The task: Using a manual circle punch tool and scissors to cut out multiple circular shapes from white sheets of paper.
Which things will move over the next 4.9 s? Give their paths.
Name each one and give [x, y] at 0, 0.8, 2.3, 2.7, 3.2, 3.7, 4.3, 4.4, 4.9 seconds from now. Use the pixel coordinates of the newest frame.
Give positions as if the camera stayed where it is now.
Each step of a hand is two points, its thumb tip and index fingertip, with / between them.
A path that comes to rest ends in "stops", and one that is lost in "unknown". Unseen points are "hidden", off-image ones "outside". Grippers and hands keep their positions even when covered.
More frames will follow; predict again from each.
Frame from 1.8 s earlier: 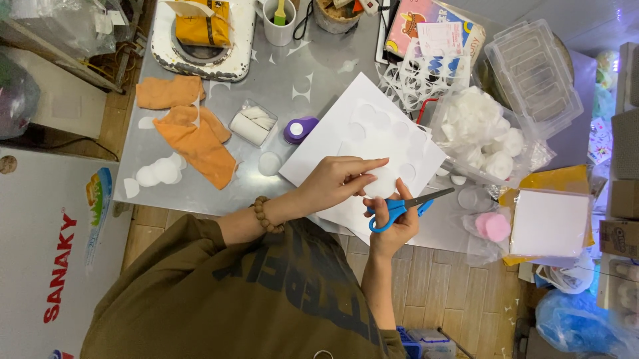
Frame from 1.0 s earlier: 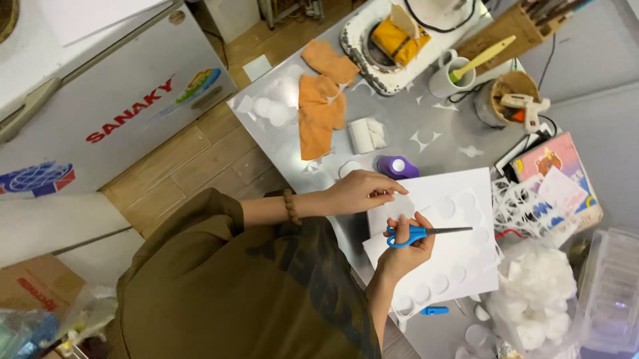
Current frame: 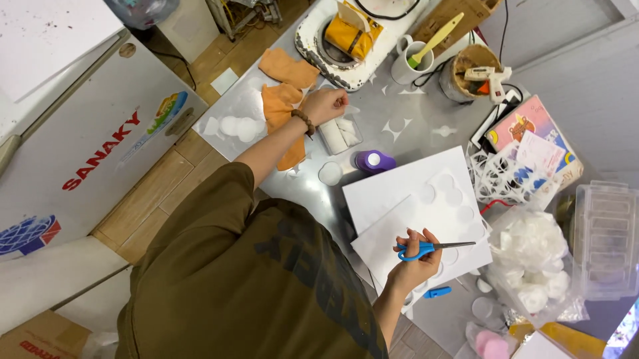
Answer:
blue-handled scissors: [426, 248] [423, 241] [425, 309] [433, 300] [433, 300] [433, 300] hidden hidden hidden
white sheets with punched holes: [424, 225] [424, 225] [424, 225] [435, 246] [429, 243] [445, 215] [439, 225] [435, 223] [432, 227]
left hand: [344, 109]/[343, 105] [340, 127]/[348, 113] [396, 241]/[405, 212] [408, 242]/[409, 211] [426, 237]/[413, 215] [412, 218]/[413, 204] [415, 209]/[422, 179] [428, 208]/[432, 180] [421, 195]/[414, 193]
right hand: [416, 233]/[424, 231] [409, 227]/[419, 224] [422, 305]/[426, 317] [442, 301]/[442, 297] [445, 276]/[456, 269] [445, 283]/[437, 264] [439, 273]/[445, 269] [445, 274]/[450, 270] [448, 273]/[458, 268]

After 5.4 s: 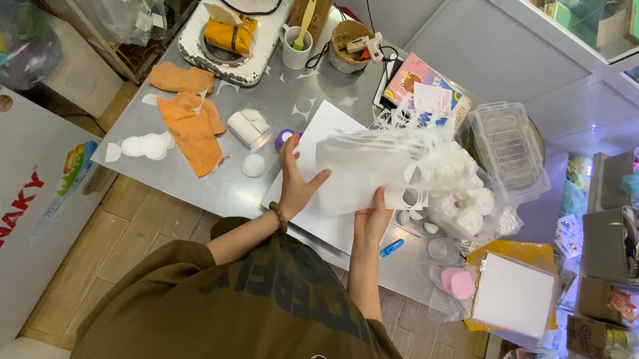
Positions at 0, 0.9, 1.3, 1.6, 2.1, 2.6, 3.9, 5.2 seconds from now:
white sheets with punched holes: [371, 170] [366, 163] [375, 171] [369, 170] [350, 190] [348, 136] [361, 153] [388, 169]
purple circle punch: [287, 140] [287, 140] [287, 140] [287, 140] [287, 140] [287, 140] [287, 140] [323, 152]
left hand: [326, 171]/[293, 139] [331, 164]/[322, 143] [323, 160]/[323, 148] [321, 162]/[321, 157] [323, 156]/[321, 160] [311, 137]/[307, 140] [329, 152]/[330, 132] [324, 156]/[316, 137]
right hand: [380, 189]/[389, 179] [363, 185]/[373, 182] [363, 187]/[366, 185] [364, 186]/[362, 189] [372, 186]/[369, 180] [353, 225]/[354, 221] [350, 203]/[348, 201] [369, 206]/[370, 204]

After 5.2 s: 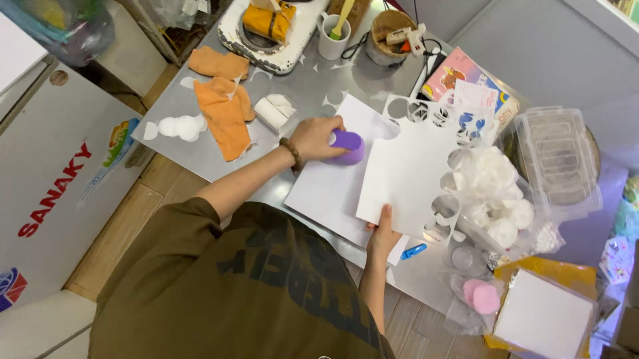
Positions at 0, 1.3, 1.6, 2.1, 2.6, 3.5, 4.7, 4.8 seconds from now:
white sheets with punched holes: [414, 170] [409, 175] [404, 177] [398, 175] [385, 176] stops
purple circle punch: [345, 147] [352, 166] [353, 168] [354, 168] [356, 167] [358, 161] stops
left hand: [347, 151]/[340, 131] [354, 174]/[347, 157] [355, 176]/[348, 158] [358, 180]/[354, 153] [358, 181]/[360, 140] [362, 172]/[363, 140] [363, 173]/[361, 150] [365, 173]/[364, 146]
right hand: [389, 206]/[391, 204] [387, 213]/[381, 216] [384, 212]/[384, 212] [381, 211]/[381, 210] [364, 214]/[363, 214] stops

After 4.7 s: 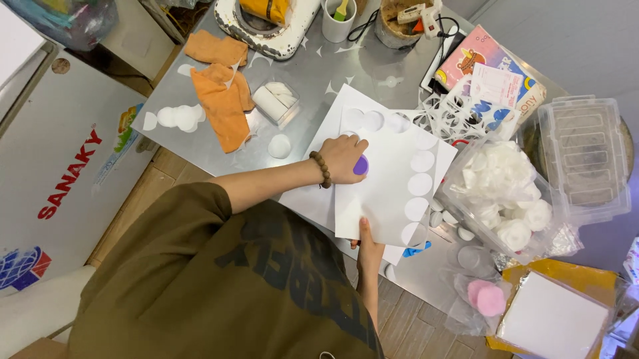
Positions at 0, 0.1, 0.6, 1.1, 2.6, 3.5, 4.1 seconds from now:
white sheets with punched holes: [385, 177] [386, 176] [383, 174] [383, 175] [387, 151] [392, 147] [388, 128]
purple circle punch: [356, 166] [359, 162] [375, 149] [368, 156] [363, 157] [350, 168] [353, 167]
right hand: [364, 218]/[361, 218] [366, 217]/[362, 217] [368, 216]/[363, 218] [367, 216]/[363, 218] [373, 195]/[370, 197] [379, 201]/[375, 205] [378, 182]/[376, 188]

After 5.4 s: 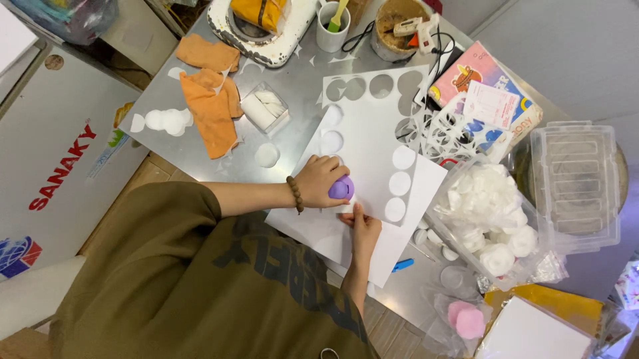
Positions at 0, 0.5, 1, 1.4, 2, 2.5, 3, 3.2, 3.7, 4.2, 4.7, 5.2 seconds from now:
white sheets with punched holes: [369, 148] [370, 152] [371, 153] [355, 144] [379, 152] [449, 174] [384, 169] [390, 176] [342, 177] [327, 158] [328, 173] [333, 212]
purple circle punch: [339, 187] [204, 279] [150, 292] stops
stack of plain white paper: [349, 204] [349, 204] [343, 202] [328, 202] [274, 221] stops
left hand: [345, 204]/[346, 176] [350, 192]/[348, 156] [311, 152]/[309, 161] [300, 148]/[296, 156] [275, 146]/[271, 125] [336, 224]/[340, 203] [320, 206]/[324, 201] [312, 199]/[321, 199] [324, 169]/[336, 165] [317, 186]/[319, 174] [318, 199]/[331, 185] [313, 235]/[324, 223]
right hand: [358, 204]/[350, 210] [360, 206]/[354, 208] [356, 208]/[352, 211] [345, 202]/[341, 207] [359, 208]/[357, 208] [365, 224]/[360, 221] [367, 229]/[373, 223] [367, 230]/[371, 240] [341, 228]/[344, 230] [355, 238]/[363, 223] [363, 236]/[362, 227] [387, 262]/[370, 233]

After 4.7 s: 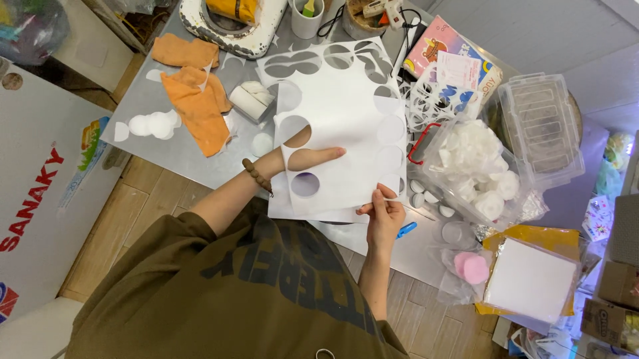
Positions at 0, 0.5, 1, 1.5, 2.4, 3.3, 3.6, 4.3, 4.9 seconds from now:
white sheets with punched holes: [341, 135] [351, 171] [354, 191] [362, 197] [401, 182] [387, 173] [370, 166] stops
purple circle punch: [305, 181] [305, 181] [305, 181] [305, 181] [305, 181] [314, 157] [317, 157] [323, 151] [324, 152]
left hand: [343, 152]/[349, 141] [342, 186]/[347, 179] [340, 200]/[340, 192] [344, 181]/[360, 174] [326, 136]/[320, 130] [327, 156]/[316, 137] [328, 157]/[318, 135] [331, 164]/[330, 141] [332, 164]/[326, 141]
right hand: [379, 192]/[375, 185] [407, 209]/[383, 190] [386, 211]/[373, 182] [354, 202]/[361, 184] [384, 182]/[375, 182] [363, 175]/[362, 175] [349, 171]/[346, 173] stops

